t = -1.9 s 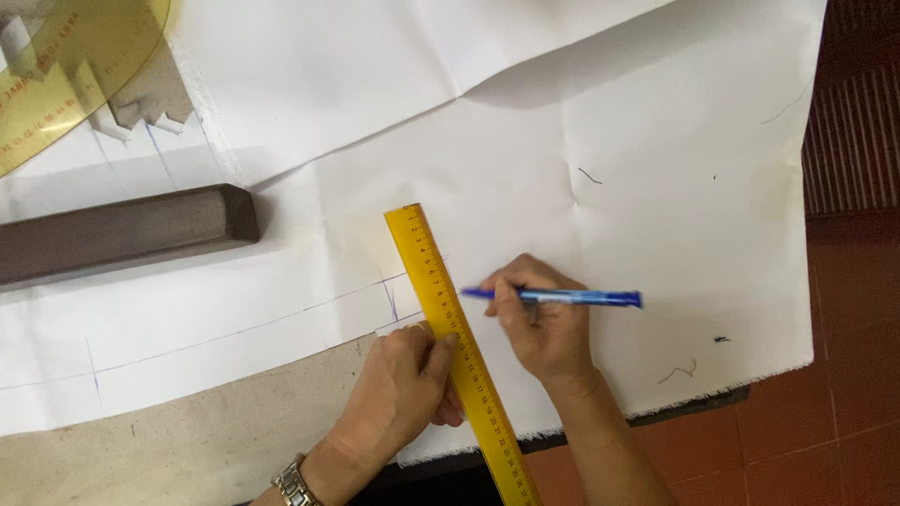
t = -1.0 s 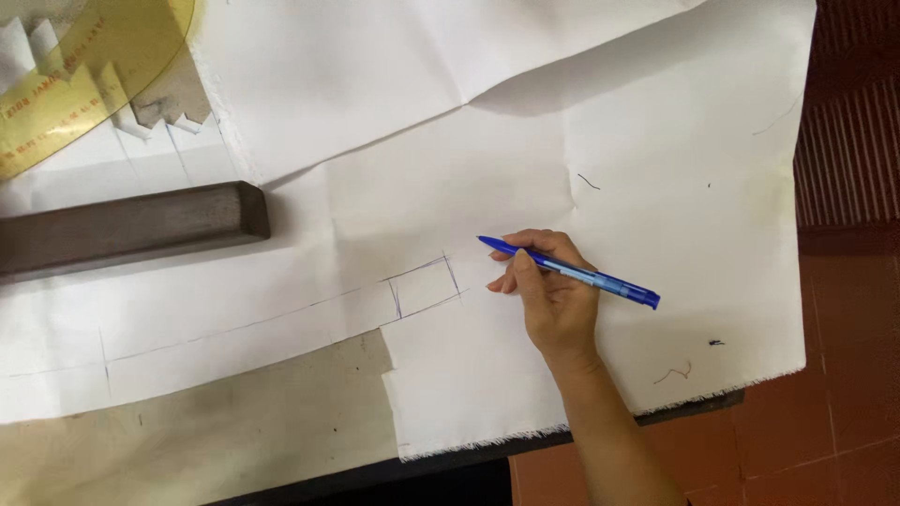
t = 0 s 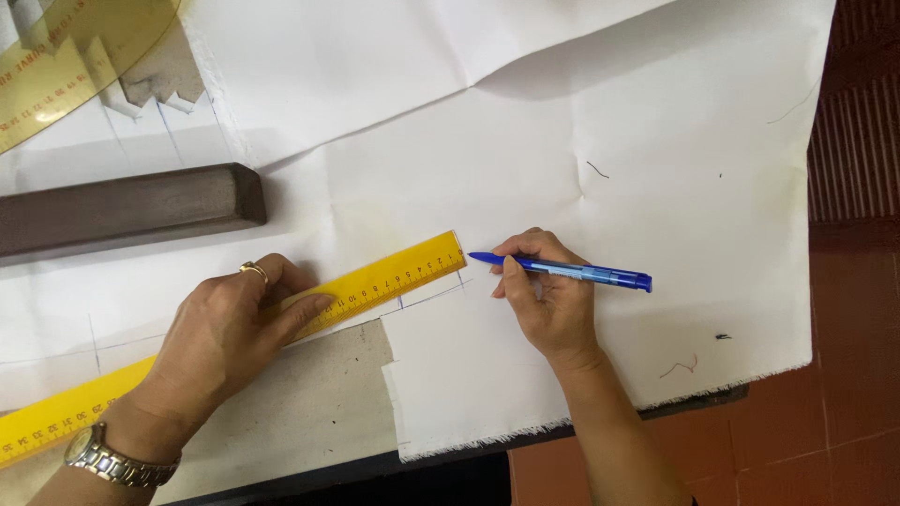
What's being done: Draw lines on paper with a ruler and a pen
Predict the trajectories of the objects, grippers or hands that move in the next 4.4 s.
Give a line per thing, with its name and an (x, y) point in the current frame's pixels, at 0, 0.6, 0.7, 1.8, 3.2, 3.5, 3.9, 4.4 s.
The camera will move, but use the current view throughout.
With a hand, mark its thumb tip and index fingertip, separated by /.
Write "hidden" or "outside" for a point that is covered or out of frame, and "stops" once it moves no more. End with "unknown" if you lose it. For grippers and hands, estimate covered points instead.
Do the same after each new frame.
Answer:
yellow straight ruler: (148, 379) (147, 380) (148, 381) (221, 270) (486, 391) stops
blue ballpoint pen: (561, 270) (555, 274) (551, 276) (591, 242) (574, 260) (572, 264) (558, 269) (556, 269)
left hand: (322, 303)/(299, 298) (321, 302)/(296, 300) (321, 301)/(298, 301) (111, 99)/(150, 113) (481, 372)/(488, 400) stops
right hand: (509, 259)/(500, 254) (503, 263)/(495, 261) (502, 264)/(494, 262) (543, 233)/(530, 235) (517, 247)/(511, 240) (518, 251)/(508, 243) (502, 262)/(496, 261) (502, 262)/(495, 260)

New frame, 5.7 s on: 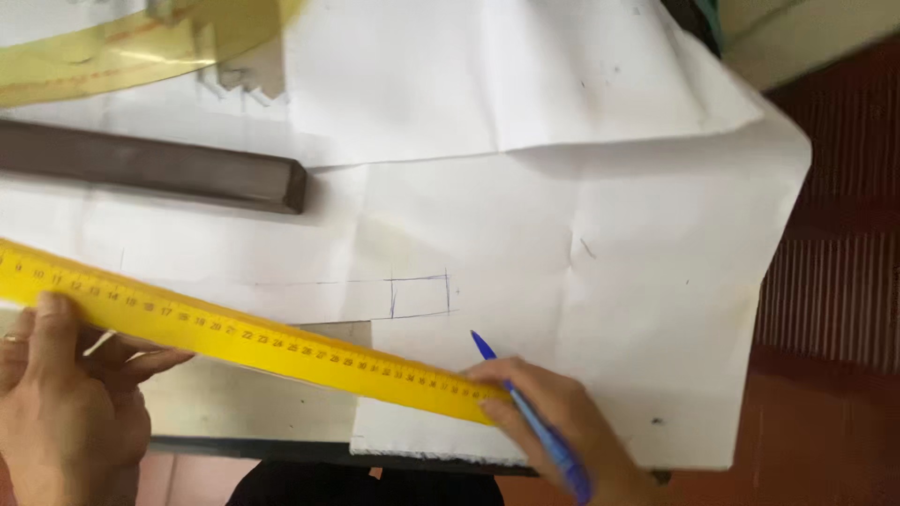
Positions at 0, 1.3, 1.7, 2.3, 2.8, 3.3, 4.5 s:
yellow straight ruler: (211, 332) outside outside outside outside outside outside
blue ballpoint pen: (532, 416) (545, 227) (539, 226) (532, 229) (529, 228) stops
left hand: (61, 295)/(91, 293) (441, 408)/(416, 373) stops
right hand: (484, 398)/(472, 375) (504, 239)/(495, 237) (498, 240)/(490, 239) (491, 247)/(487, 248) (491, 249)/(486, 250) (489, 253)/(485, 257) (489, 257)/(486, 261)

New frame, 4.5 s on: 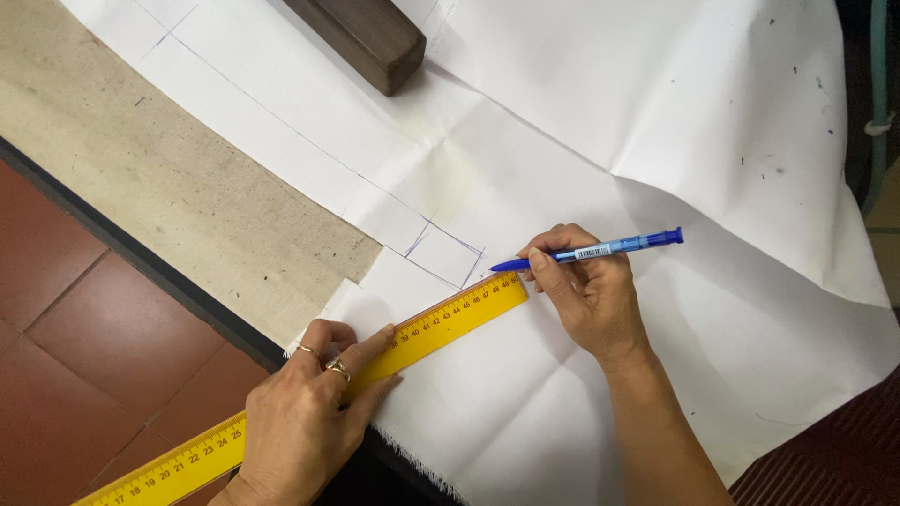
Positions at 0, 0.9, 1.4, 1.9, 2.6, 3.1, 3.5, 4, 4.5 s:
yellow straight ruler: (246, 434) (240, 428) (243, 428) (243, 427) (242, 425) (205, 388) (386, 250) (461, 329) (471, 315)
blue ballpoint pen: (588, 252) (575, 252) (550, 254) (565, 241) (548, 250) (516, 403) (571, 456) (628, 388) (577, 297)
left hand: (391, 379)/(386, 326) (387, 375)/(385, 323) (389, 374)/(387, 322) (390, 375)/(388, 324) (389, 373)/(388, 323) (418, 409)/(440, 358) (373, 260)/(345, 229) (459, 315)/(452, 335) (481, 275)/(457, 270)
right hand: (536, 255)/(527, 258) (526, 257)/(516, 262) (499, 268)/(491, 272) (513, 254)/(508, 266) (497, 261)/(493, 269) (474, 390)/(467, 352) (513, 451)/(534, 431) (593, 338)/(581, 301) (550, 265)/(533, 241)

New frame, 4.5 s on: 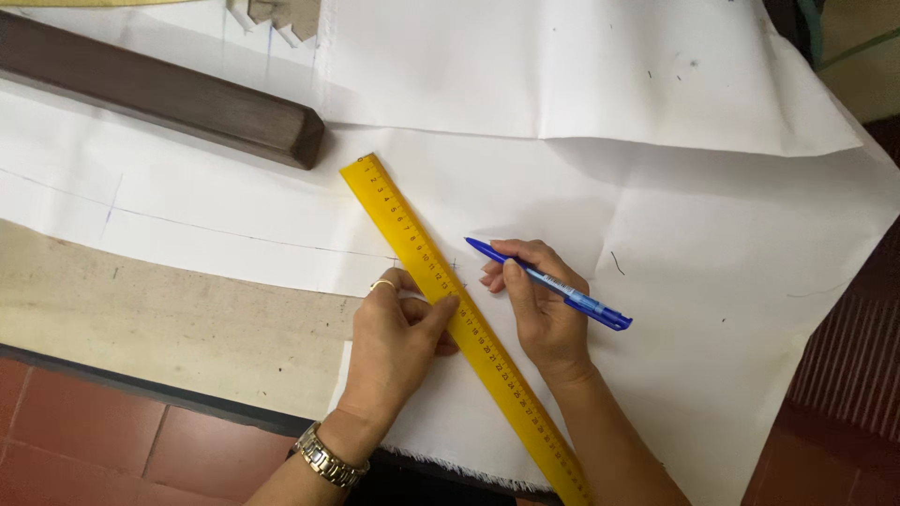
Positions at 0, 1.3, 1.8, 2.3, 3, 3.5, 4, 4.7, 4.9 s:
yellow straight ruler: (470, 335) (475, 332) (475, 330) (475, 329) (474, 328) (474, 332) (240, 442) outside outside
blue ballpoint pen: (550, 282) (552, 287) (552, 287) (550, 291) (546, 298) (568, 289) (563, 277) (111, 462) outside
left hand: (462, 296)/(442, 299) (458, 299)/(459, 324) (458, 300)/(459, 328) (459, 298)/(460, 328) (457, 298)/(456, 328) (458, 302)/(448, 334) (169, 419)/(196, 419) outside outside
right hand: (512, 265)/(491, 249) (505, 269)/(494, 260) (506, 269)/(495, 260) (505, 272)/(494, 267) (499, 283)/(487, 281) (518, 273)/(509, 274) (527, 257)/(504, 257) (72, 485)/(39, 446) outside

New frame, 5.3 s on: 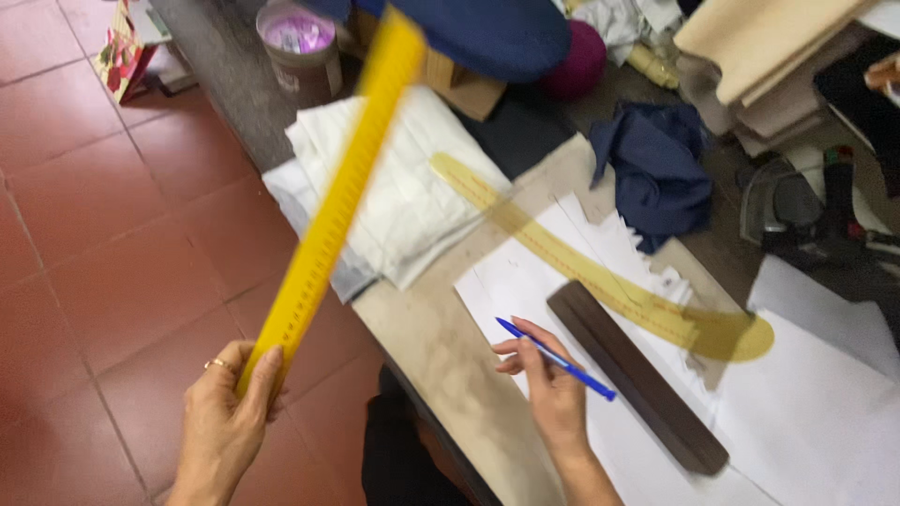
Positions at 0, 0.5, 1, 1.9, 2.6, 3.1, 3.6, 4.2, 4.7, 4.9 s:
yellow straight ruler: (292, 306) (328, 184) (381, 131) (592, 138) (431, 136) (433, 125) (419, 294) (406, 298) (414, 295) (415, 295)
blue ballpoint pen: (557, 358) (543, 261) (584, 362) (669, 385) (702, 398) (718, 396) (585, 273) (549, 264) stops
left hand: (279, 357)/(283, 365) (329, 212)/(311, 193) (378, 149)/(376, 121) (512, 322)/(531, 291) (489, 158)/(483, 125) (487, 116)/(489, 108) (412, 308)/(414, 281) (410, 308)/(415, 286) stops
right hand: (523, 344)/(513, 324) (518, 248)/(511, 245) (575, 332)/(572, 323) (638, 386)/(669, 355) (668, 395)/(692, 361) (687, 387)/(708, 359) (567, 262)/(550, 254) (523, 258)/(516, 257) stops

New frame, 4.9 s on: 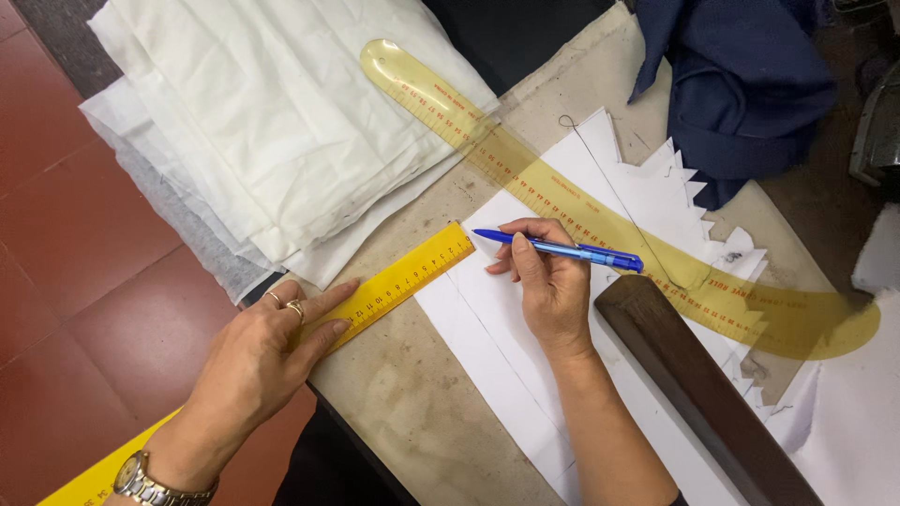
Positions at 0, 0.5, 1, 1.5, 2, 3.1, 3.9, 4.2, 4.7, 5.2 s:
yellow straight ruler: (326, 323) (327, 323) (325, 325) (354, 350) (356, 350) (377, 375) (376, 375) (381, 381) (401, 397) (401, 395)
blue ballpoint pen: (558, 249) (554, 248) (574, 260) (573, 264) (571, 265) (587, 285) (580, 286) (602, 323) stops
left hand: (340, 326)/(355, 284) (340, 325)/(355, 286) (341, 328)/(355, 285) (355, 354)/(371, 308) (355, 355)/(372, 308) (371, 384)/(383, 337) (367, 385)/(379, 338) (370, 396)/(385, 346) (388, 407)/(401, 357) (388, 407)/(401, 356)
right hand: (520, 238)/(506, 233) (512, 240)/(499, 236) (528, 252)/(518, 252) (532, 259)/(516, 251) (530, 258)/(514, 252) (544, 277)/(530, 272) (536, 280)/(524, 276) (555, 308)/(544, 304) (566, 314)/(554, 301) (563, 312)/(552, 301)

